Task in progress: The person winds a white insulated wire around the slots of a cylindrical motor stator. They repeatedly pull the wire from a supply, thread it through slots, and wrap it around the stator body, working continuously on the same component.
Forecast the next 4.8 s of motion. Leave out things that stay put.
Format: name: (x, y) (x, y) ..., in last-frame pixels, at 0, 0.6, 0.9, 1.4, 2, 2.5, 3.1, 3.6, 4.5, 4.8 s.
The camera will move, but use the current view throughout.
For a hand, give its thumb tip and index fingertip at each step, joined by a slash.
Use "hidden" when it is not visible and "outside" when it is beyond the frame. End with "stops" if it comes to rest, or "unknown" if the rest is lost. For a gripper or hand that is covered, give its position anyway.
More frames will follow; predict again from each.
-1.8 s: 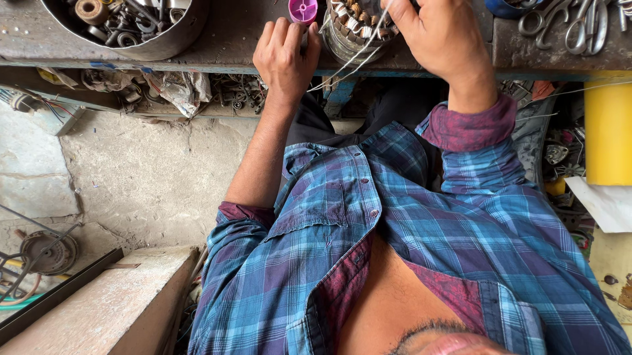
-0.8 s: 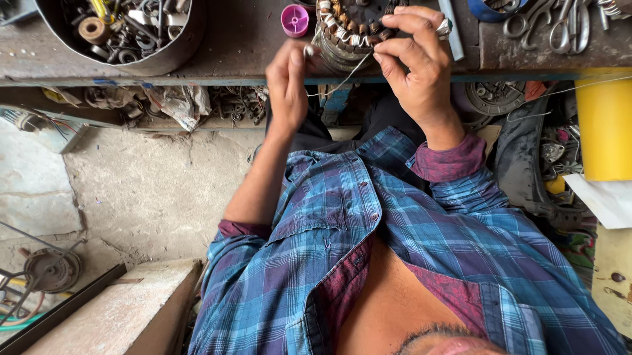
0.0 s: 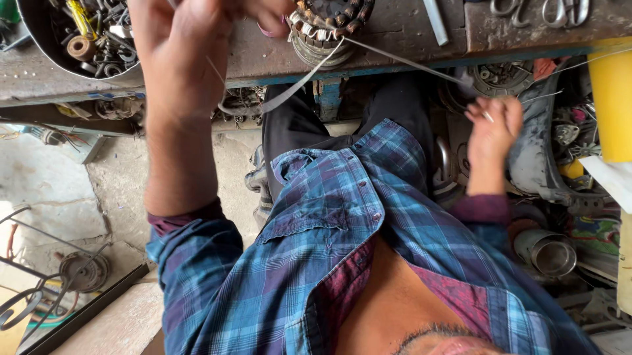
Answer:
white insulated wire: (286, 95) (389, 98) (371, 71) (396, 94) (417, 94) (403, 106) (407, 108) (398, 112) (389, 110) (350, 95)
left hand: outside (375, 36)/(382, 9) (369, 30)/(366, 23) (351, 43)/(351, 35) (342, 49)/(337, 43) (344, 48)/(346, 30) (353, 43)/(346, 37) (342, 49)/(342, 36) (342, 51)/(343, 34) (345, 52)/(343, 34)
right hand: (498, 103)/(499, 101) (472, 122)/(484, 117) (389, 109)/(375, 100) (422, 123)/(413, 133) (452, 121)/(445, 127) (441, 132)/(440, 134) (437, 136)/(439, 135) (436, 136)/(440, 135) (436, 113)/(441, 100) (364, 124)/(365, 89)

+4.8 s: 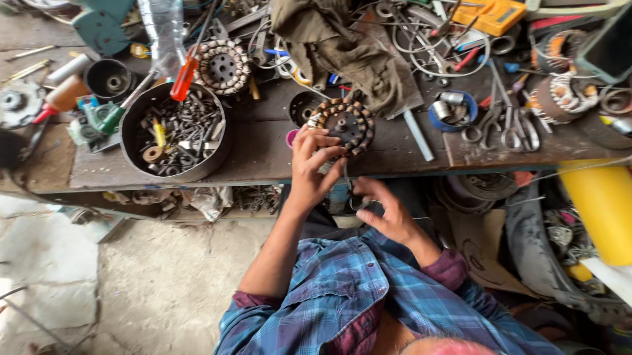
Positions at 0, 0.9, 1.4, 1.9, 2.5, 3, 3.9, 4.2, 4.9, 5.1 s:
white insulated wire: (351, 189) (389, 198) (391, 196) (356, 209) (351, 193) (369, 190) (355, 202) (336, 212) (358, 206) (350, 194)
left hand: (345, 162)/(343, 151) (347, 164)/(349, 152) (347, 164)/(350, 154) (342, 168)/(350, 157) (337, 168)/(350, 155) (335, 166)/(343, 156) (365, 235)/(369, 217) (313, 201)/(298, 215) (386, 232)/(380, 224) (357, 220)/(357, 217)
right hand: (363, 213)/(362, 186) (358, 207)/(354, 186) (352, 205)/(345, 201) (363, 190)/(371, 166) (340, 203)/(333, 198) (374, 201)/(380, 217) (358, 234)/(356, 227) (413, 223)/(412, 219) (387, 235)/(383, 231) (403, 227)/(399, 225)

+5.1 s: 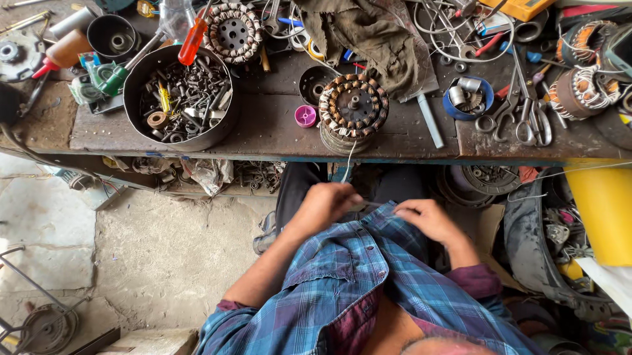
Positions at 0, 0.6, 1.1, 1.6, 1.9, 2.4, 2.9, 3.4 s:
white insulated wire: (348, 176) (330, 176) (352, 173) (312, 189) (362, 230) (317, 206) (352, 174) (342, 173)
left hand: (353, 202)/(353, 199) (289, 166)/(283, 170) (359, 202)/(363, 190) (366, 198)/(366, 200) (364, 186)/(362, 187) (369, 185)/(369, 169) (334, 184)/(337, 191) (329, 187)/(333, 194)
right hand: (399, 214)/(395, 212) (430, 196)/(425, 190) (380, 209)/(379, 204) (378, 192)/(378, 185) (375, 185)/(377, 180) (374, 166)/(377, 164) (374, 118)/(376, 116) (362, 120)/(365, 120)

